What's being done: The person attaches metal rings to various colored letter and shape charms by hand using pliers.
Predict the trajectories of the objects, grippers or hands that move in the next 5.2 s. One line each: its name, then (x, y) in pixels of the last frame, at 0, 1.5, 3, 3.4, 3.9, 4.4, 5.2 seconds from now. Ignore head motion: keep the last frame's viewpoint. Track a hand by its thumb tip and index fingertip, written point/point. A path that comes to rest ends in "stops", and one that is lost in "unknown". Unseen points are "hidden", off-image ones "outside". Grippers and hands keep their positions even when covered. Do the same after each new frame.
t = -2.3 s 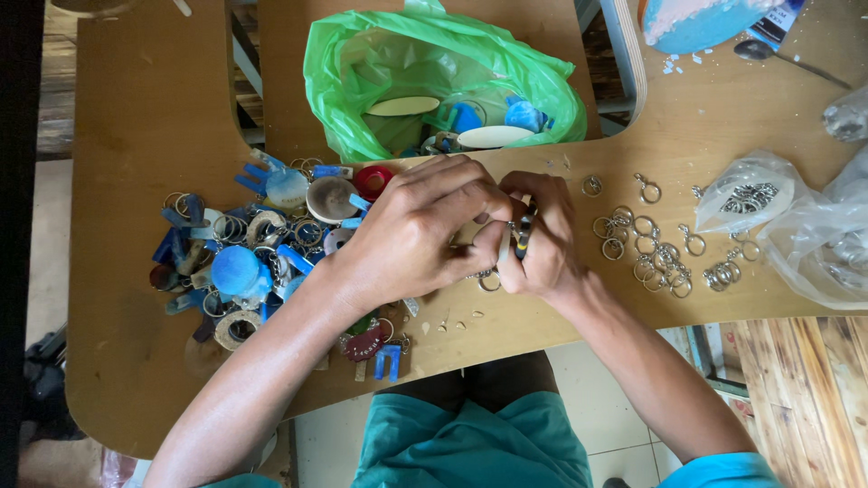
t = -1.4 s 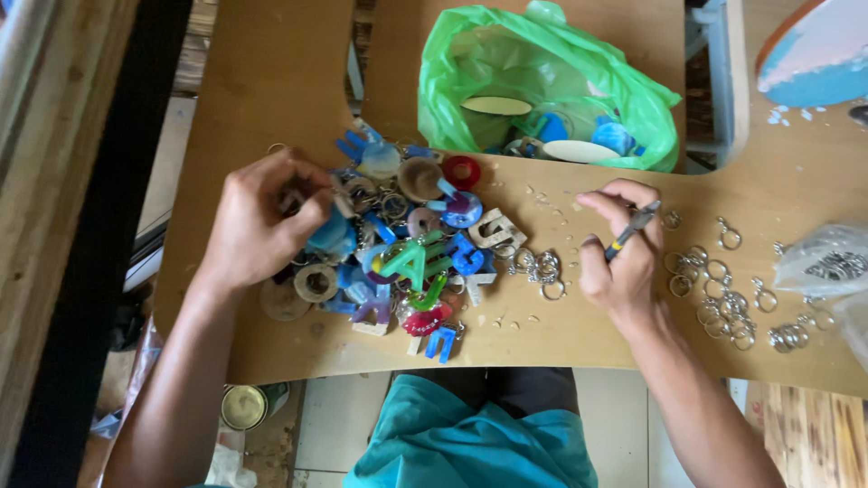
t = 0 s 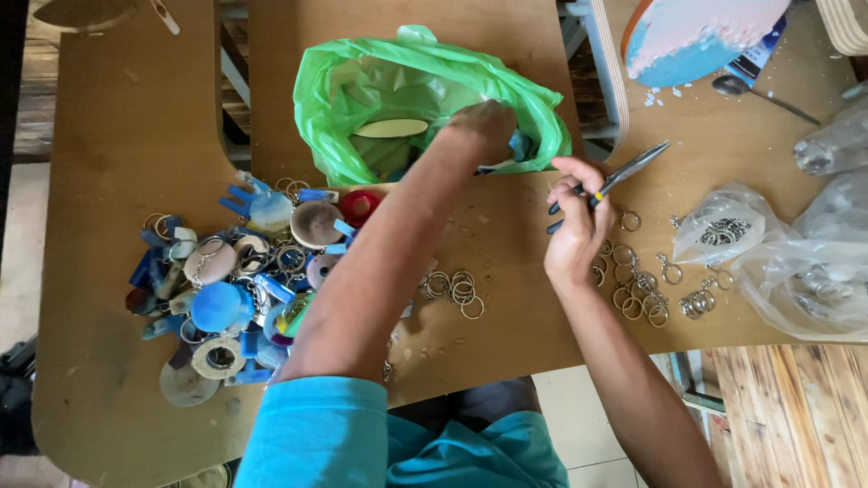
needle-nose pliers: (606, 186) (603, 183) (600, 181) (591, 179) (553, 167) (522, 157) (535, 164)
dark red letter D charm: hidden (474, 167) (481, 144) (500, 101) hidden hidden hidden
left hand: (504, 138)/(504, 130) (466, 137)/(475, 120) (466, 131)/(488, 133) (489, 96)/(526, 102) (721, 135)/(682, 159) (619, 205)/(621, 205) (650, 259)/(655, 254)
right hand: (561, 187)/(556, 159) (563, 187)/(550, 165) (560, 183)/(549, 165) (551, 187)/(540, 167) (520, 194)/(516, 184) (497, 183)/(494, 169) (507, 180)/(502, 165)

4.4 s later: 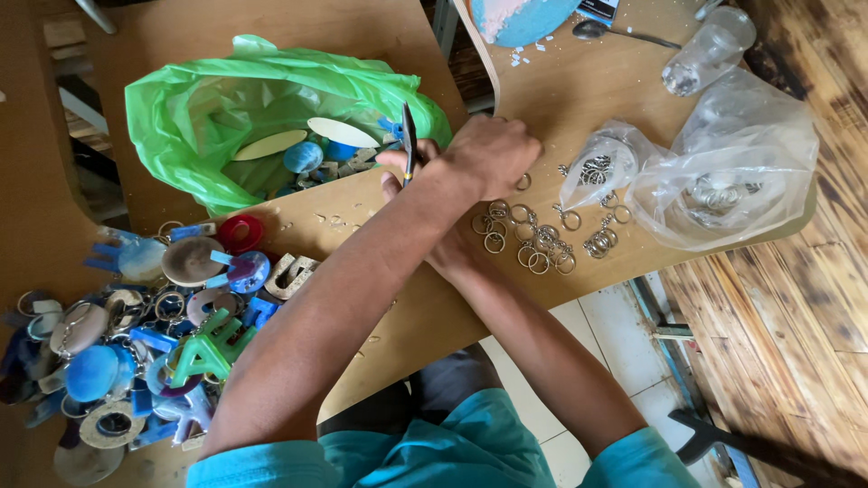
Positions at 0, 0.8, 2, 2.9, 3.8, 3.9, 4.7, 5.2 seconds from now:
needle-nose pliers: (408, 146) (414, 150) (422, 189) (435, 183) (379, 223) (379, 224) (377, 228) (383, 221)
dark red letter D charm: hidden hidden (324, 216) (324, 219) (267, 204) (270, 205) (280, 226) (291, 220)
left hand: (510, 170)/(513, 170) (558, 214)/(560, 208) (351, 226)/(352, 205) (359, 225)/(360, 212) (327, 198)/(323, 186) (331, 201)/(327, 189) (304, 221)/(312, 210) (326, 209)/(324, 208)
right hand: (391, 177)/(385, 164) (391, 172)/(382, 159) (368, 221)/(363, 211) (381, 213)/(383, 206) (375, 246)/(357, 250) (375, 247)/(358, 251) (381, 238)/(386, 255) (382, 239)/(382, 250)

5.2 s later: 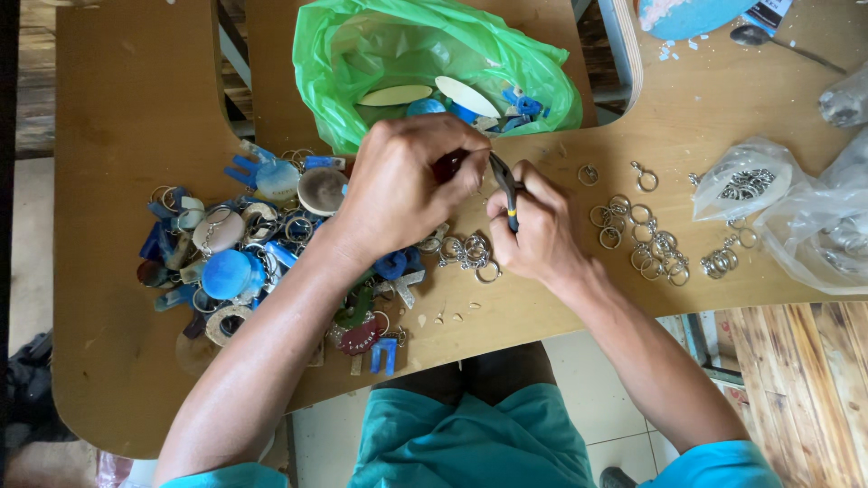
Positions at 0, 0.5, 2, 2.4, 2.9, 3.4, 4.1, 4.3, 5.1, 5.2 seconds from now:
needle-nose pliers: (507, 190) (500, 197) (477, 253) (478, 254) (480, 250) (507, 201) (511, 192) (513, 192) (518, 207) (529, 197)
dark red letter D charm: (448, 165) (447, 182) (442, 232) (446, 234) (458, 207) (471, 180) (459, 171) (470, 177) (481, 191) (505, 211)
left hand: (490, 160)/(485, 160) (471, 160)/(463, 167) (490, 185)/(464, 239) (473, 208)/(482, 220) (457, 199)/(478, 189) (470, 165)/(473, 160) (470, 165)/(475, 169) (483, 171)/(493, 172) (489, 178)/(499, 187) (491, 186)/(506, 187)
right hand: (501, 208)/(499, 218) (504, 206)/(506, 223) (473, 257)/(486, 272) (473, 267)/(478, 282) (477, 267)/(482, 286) (498, 227)/(492, 242) (511, 212)/(502, 199) (509, 217)/(505, 180) (511, 225)/(504, 226) (505, 230)/(496, 208)

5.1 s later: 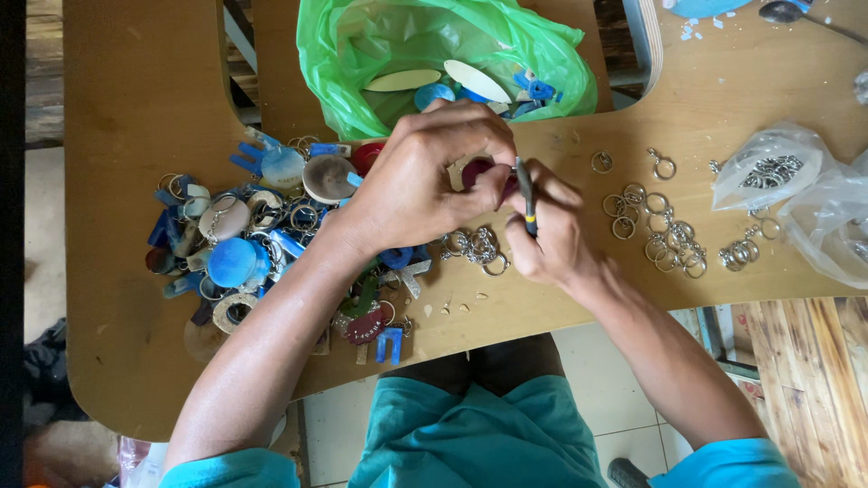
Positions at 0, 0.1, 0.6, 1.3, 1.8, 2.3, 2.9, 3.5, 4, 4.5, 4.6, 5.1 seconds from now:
needle-nose pliers: (526, 195) (538, 185) (528, 199) (519, 192) (520, 183) (593, 148) (596, 139) (593, 139) (591, 134) (591, 133) (592, 132) (606, 111)
dark red letter D charm: (487, 178) (511, 198) (485, 235) (261, 236) (244, 240) stops
cream and blue letter P charm: hidden hidden hidden hidden hidden hidden hidden (461, 108) (489, 53) (498, 107) (506, 114) (548, 168)
left hand: (495, 164)/(505, 174) (497, 173)/(512, 174) (500, 191)/(506, 199) (252, 200)/(263, 201) (253, 212)/(243, 214) (443, 86)/(450, 96) (451, 109)/(464, 102) (457, 106)/(458, 103) (481, 37)/(496, 42) (499, 131)/(532, 116) (510, 135)/(547, 115) (548, 186)/(584, 168)
right hand: (519, 214)/(512, 215) (513, 219)/(503, 197) (501, 195)/(494, 159) (506, 207)/(470, 177) (502, 200)/(474, 171) (542, 162)/(533, 134) (541, 158)/(533, 132) (541, 155)/(531, 133) (542, 154)/(529, 129) (539, 156)/(535, 135) (537, 153)/(533, 134) (550, 155)/(547, 135)

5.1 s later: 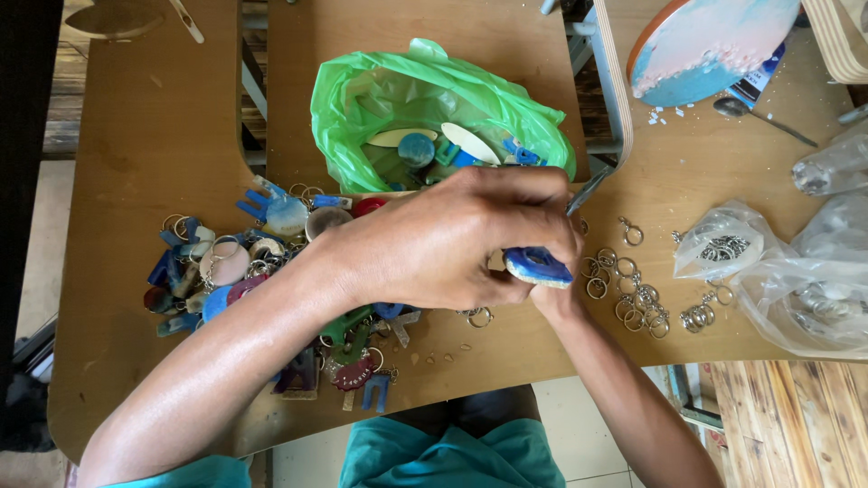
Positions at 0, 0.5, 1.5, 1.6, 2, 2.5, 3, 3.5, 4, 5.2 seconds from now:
needle-nose pliers: (586, 192) (582, 195) (577, 211) (578, 211) (579, 208) (579, 206) (555, 226) (555, 200) (556, 202) (573, 167)
cream and blue letter P charm: (537, 266) (533, 267) (485, 277) stops
left hand: (536, 278)/(567, 275) (525, 279)/(568, 271) (481, 188)/(478, 186) (463, 175)/(459, 169) (501, 156)/(487, 160) (522, 159)/(499, 148) (682, 167)/(665, 168) (636, 254)/(639, 269) (643, 268)/(640, 281) (667, 290)/(664, 283)
right hand: (536, 227)/(534, 206) (530, 223)/(527, 205) (531, 220)/(524, 197) (531, 220)/(524, 197) (531, 218)/(523, 196) (531, 216)/(523, 193) (526, 221)/(527, 199) (513, 210)/(513, 188) (512, 216)/(509, 197) (539, 233)/(536, 221)

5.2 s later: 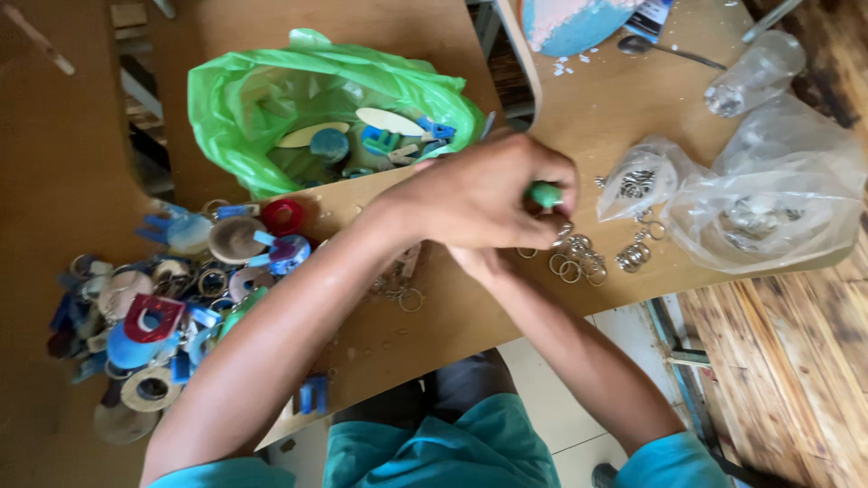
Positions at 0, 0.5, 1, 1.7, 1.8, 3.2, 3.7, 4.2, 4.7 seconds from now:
needle-nose pliers: (486, 129) (460, 183) (458, 184) (449, 176) (447, 175) (432, 173) (427, 169) (427, 151) (425, 178)
green resin charm: (545, 195) (372, 199) (392, 266) hidden hidden hidden (542, 218) (543, 199) (591, 243)
metal key ring with chain: (562, 230) (415, 230) hidden hidden hidden hidden hidden hidden hidden
left hand: (558, 225)/(556, 219) (411, 231)/(412, 224) (383, 283)/(378, 279) (558, 228)/(561, 228) (563, 222)/(567, 227) (526, 214)/(536, 209) (521, 223)/(533, 213) (530, 213)/(533, 206) (572, 233)/(588, 229)
right hand: (467, 201)/(463, 190) (438, 238)/(415, 238) (413, 204)/(400, 206) (418, 191)/(405, 187) (416, 198)/(403, 195) (411, 198)/(398, 194) (418, 206)/(407, 200) (415, 204)/(404, 197) (405, 207)/(395, 202)

